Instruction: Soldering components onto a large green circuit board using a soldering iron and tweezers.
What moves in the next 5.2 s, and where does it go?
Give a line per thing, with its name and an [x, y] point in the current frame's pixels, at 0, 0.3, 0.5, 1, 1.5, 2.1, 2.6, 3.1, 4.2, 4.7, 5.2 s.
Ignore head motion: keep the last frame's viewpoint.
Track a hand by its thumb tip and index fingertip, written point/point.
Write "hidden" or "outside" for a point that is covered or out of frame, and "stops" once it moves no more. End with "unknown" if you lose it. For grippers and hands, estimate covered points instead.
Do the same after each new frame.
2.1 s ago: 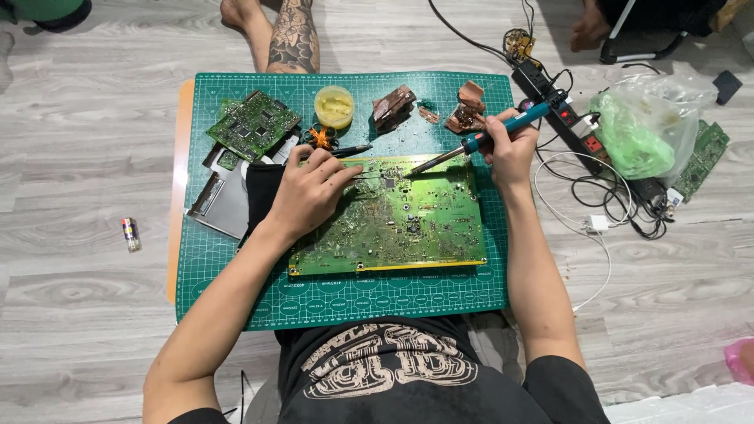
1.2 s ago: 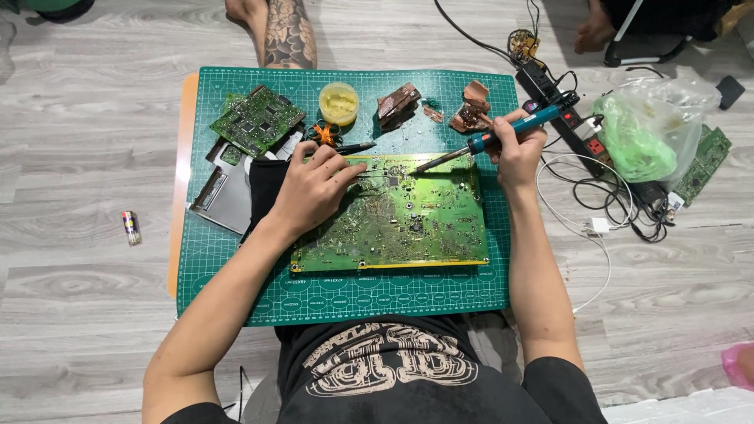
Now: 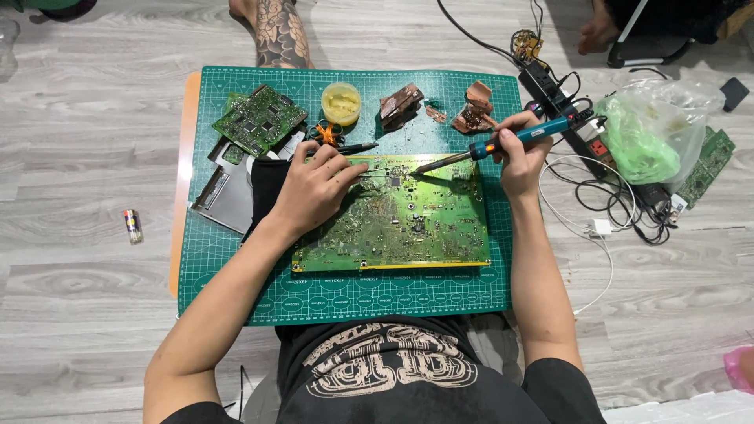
right hand: [504, 127]/[499, 129] [504, 127]/[499, 129] [510, 126]/[505, 126] [505, 129]/[501, 126] [507, 130]/[502, 130] [505, 133]/[498, 134] [509, 133]/[501, 134] [508, 133]/[501, 134] [513, 127]/[508, 127] [518, 122]/[518, 119] [517, 122]/[515, 119]

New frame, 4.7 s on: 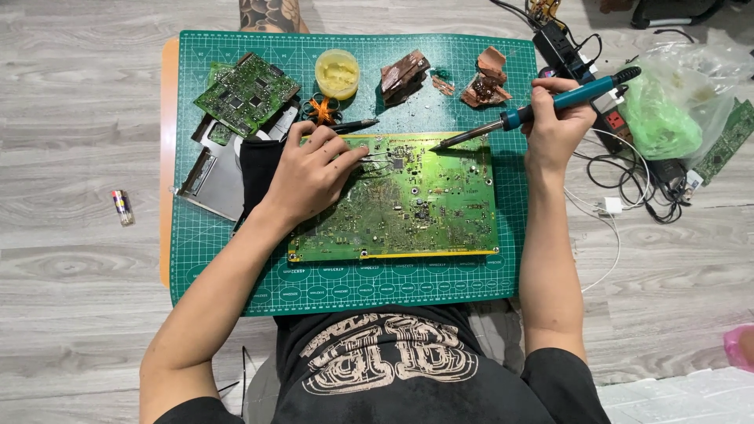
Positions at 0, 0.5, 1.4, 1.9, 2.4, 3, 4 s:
curved metal tweezers: [363, 159] [363, 160] [364, 160] [363, 162] [357, 149] [352, 139] [355, 143]
left hand: [355, 157]/[364, 145] [355, 158]/[366, 145] [357, 158]/[365, 146] [355, 159]/[364, 147] [355, 150]/[361, 143] [346, 142]/[353, 127] [348, 144]/[355, 133]
right hand: [537, 89]/[537, 86] [535, 89]/[533, 86] [532, 90]/[529, 88] [532, 91]/[528, 89] [545, 90]/[537, 91] [526, 94]/[520, 105] [544, 87]/[540, 101]

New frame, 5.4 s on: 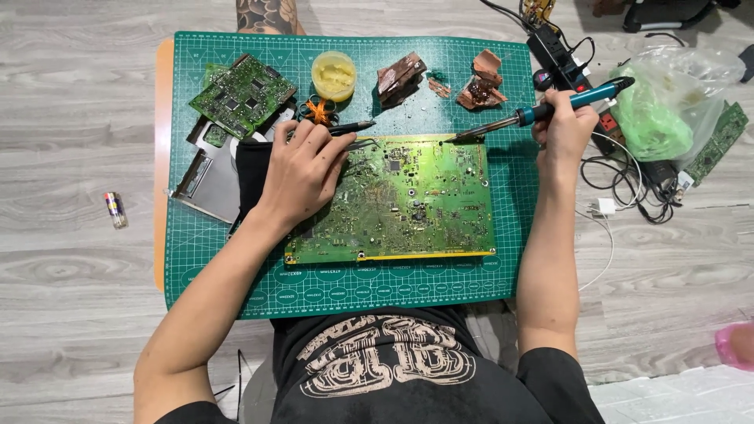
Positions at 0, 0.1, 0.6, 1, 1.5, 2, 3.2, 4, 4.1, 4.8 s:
teal soldering iron: [536, 113] [537, 113] [539, 114] [526, 118] [529, 116] [531, 115] [528, 109] [474, 124] stops
curved metal tweezers: [355, 144] [356, 144] [355, 143] [356, 144] [356, 144] [356, 145] [354, 152] [345, 155] stops
left hand: [347, 147]/[353, 134] [348, 146]/[354, 135] [346, 146]/[353, 135] [347, 145]/[354, 134] [347, 146]/[354, 132] [347, 145]/[354, 134] [348, 149]/[353, 144] [340, 151]/[341, 150] stops
right hand: [554, 91]/[548, 103] [554, 90]/[548, 102] [555, 91]/[550, 103] [539, 95]/[536, 108] [544, 92]/[541, 107] [550, 90]/[545, 105] [551, 86]/[541, 100] [477, 113]/[475, 111] stops

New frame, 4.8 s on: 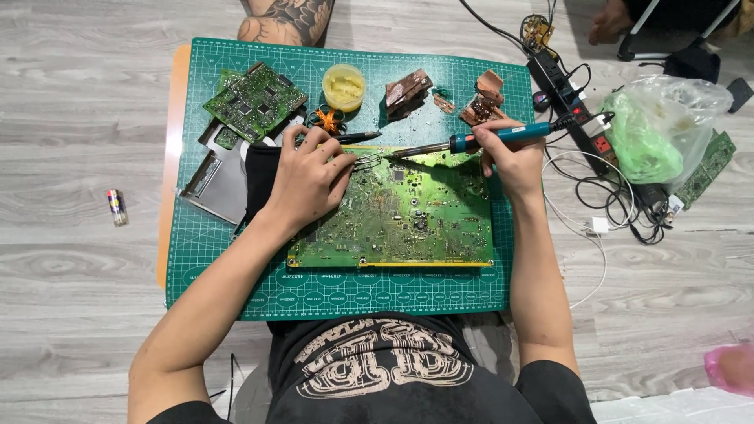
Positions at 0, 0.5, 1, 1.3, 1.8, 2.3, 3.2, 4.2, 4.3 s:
curved metal tweezers: [357, 163] [354, 160] [351, 159] [352, 159] [354, 159] [354, 160] [333, 162] stops
left hand: [351, 159]/[353, 159] [349, 157]/[350, 157] [346, 159]/[347, 154] [346, 159]/[347, 154] [348, 160]/[350, 157] [349, 155]/[352, 152] [330, 137]/[345, 128] [330, 141]/[338, 133] [334, 144]/[344, 137]

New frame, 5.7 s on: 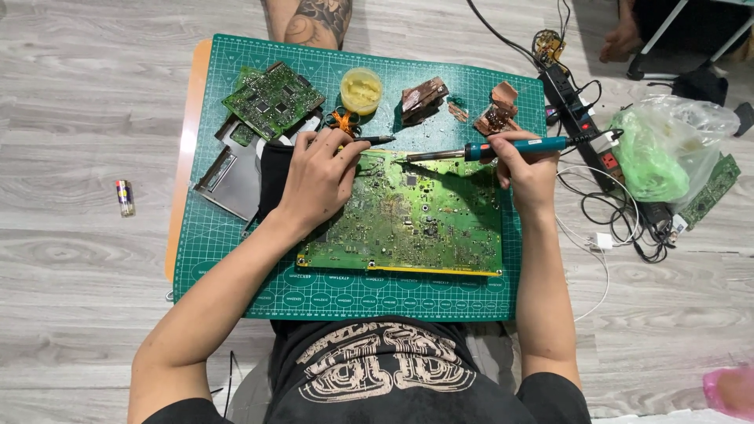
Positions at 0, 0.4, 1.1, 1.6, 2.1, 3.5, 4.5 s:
teal soldering iron: [490, 150] [488, 152] [488, 149] [489, 149] [504, 148] [511, 155] [513, 155]
right hand: [497, 140]/[493, 136] [496, 142]/[492, 139] [495, 140]/[493, 137] [498, 137]/[495, 137] [520, 126]/[510, 137] [533, 130]/[521, 146] [529, 131]/[521, 147]

